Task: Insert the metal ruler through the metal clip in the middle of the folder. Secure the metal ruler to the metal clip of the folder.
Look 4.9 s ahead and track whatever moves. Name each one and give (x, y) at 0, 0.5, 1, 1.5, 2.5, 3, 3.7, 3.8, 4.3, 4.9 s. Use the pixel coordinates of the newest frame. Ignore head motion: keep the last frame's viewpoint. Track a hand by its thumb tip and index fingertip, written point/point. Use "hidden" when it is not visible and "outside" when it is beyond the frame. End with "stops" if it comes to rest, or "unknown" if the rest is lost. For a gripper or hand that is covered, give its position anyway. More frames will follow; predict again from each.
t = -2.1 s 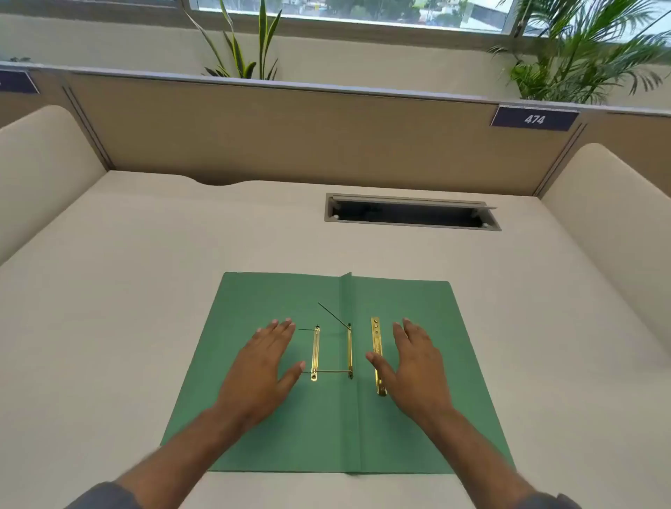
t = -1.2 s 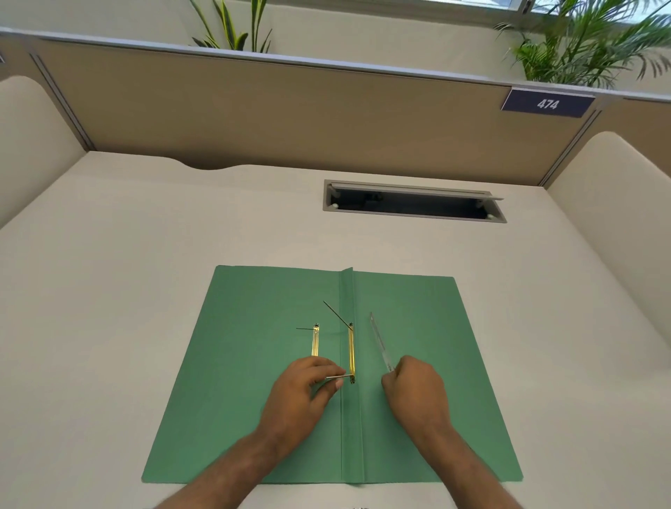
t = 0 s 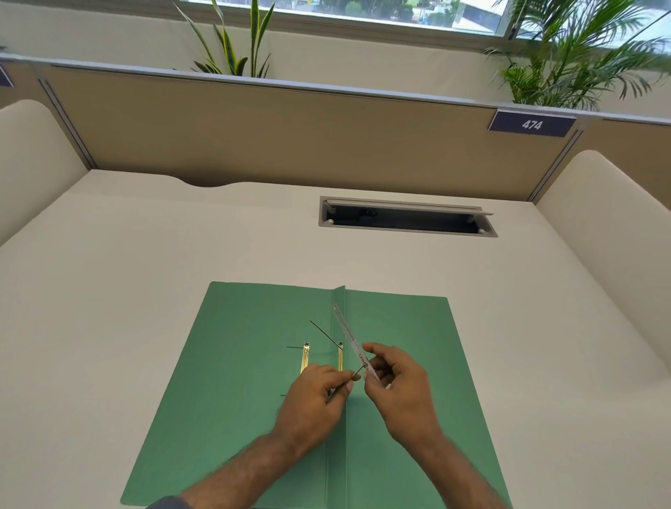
gold metal ruler strip: (355, 344) (347, 354) (336, 365) (312, 363) (314, 366) (323, 375) (341, 368) stops
left hand: (352, 377)/(361, 368) (352, 380)/(361, 369) (337, 383)/(350, 376) (310, 363)/(320, 357) (311, 364)/(322, 360) (322, 369)/(329, 370) (339, 376)/(342, 341) (341, 372)/(342, 336) (347, 370)/(341, 336) (348, 382)/(341, 337)
right hand: (366, 375)/(359, 350) (369, 375)/(366, 366) (349, 397)/(344, 390) (340, 356)/(333, 340) (319, 346)/(308, 335) (328, 352)/(319, 335) (333, 380)/(338, 354) (333, 375)/(342, 356) (355, 406)/(347, 398) (344, 417)/(343, 426)

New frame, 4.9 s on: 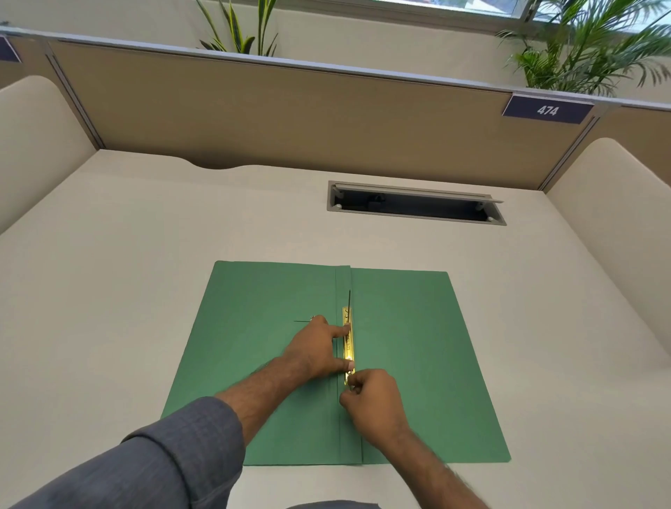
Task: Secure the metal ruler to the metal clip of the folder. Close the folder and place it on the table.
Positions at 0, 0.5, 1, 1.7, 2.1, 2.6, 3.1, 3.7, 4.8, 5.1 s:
green paper folder: (343, 357) (343, 357) (343, 357) (343, 357) (343, 357) (343, 357) (343, 357) (343, 357) (342, 360) (394, 353)
left hand: (355, 363)/(348, 320) (355, 363)/(347, 320) (355, 364)/(348, 323) (353, 362)/(346, 315) (353, 360)/(349, 319) (356, 339)/(347, 331) (355, 340)/(348, 322) (313, 341)/(321, 318) (249, 262)/(262, 273) (361, 304)/(367, 302)
right hand: (351, 395)/(351, 404) (357, 395)/(354, 392) (343, 314)/(343, 284) (354, 307)/(357, 307) (351, 306)/(355, 309) (341, 306)/(344, 311) (358, 308)/(359, 306) (346, 355)/(360, 330) (358, 325)/(366, 315) (424, 269)/(401, 274)

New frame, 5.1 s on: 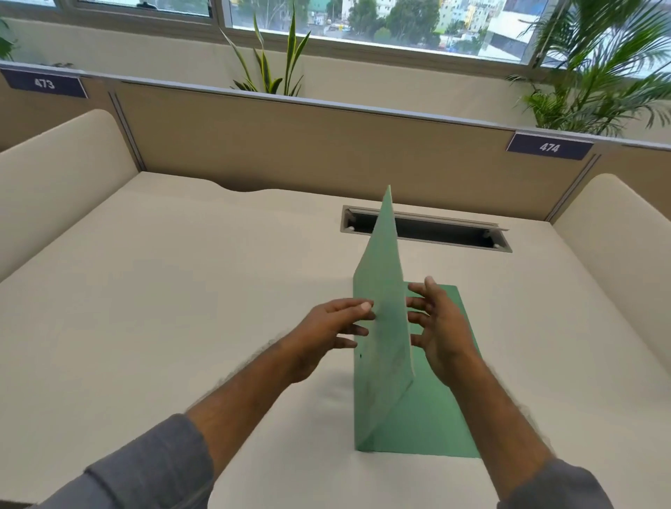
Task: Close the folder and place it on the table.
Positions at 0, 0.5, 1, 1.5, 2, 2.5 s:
green paper folder: (396, 352) (414, 350) (379, 364) (375, 354) (348, 274) (294, 217)
left hand: (369, 310)/(374, 310) (341, 358)/(325, 341) (330, 366)/(319, 359) (326, 382)/(320, 336) (296, 299)/(286, 266) (254, 248)/(254, 207)
right hand: (426, 281)/(407, 287) (470, 344)/(464, 319) (428, 382)/(433, 365) (418, 369)/(431, 356) (408, 334)/(412, 312) (352, 268)/(348, 251)

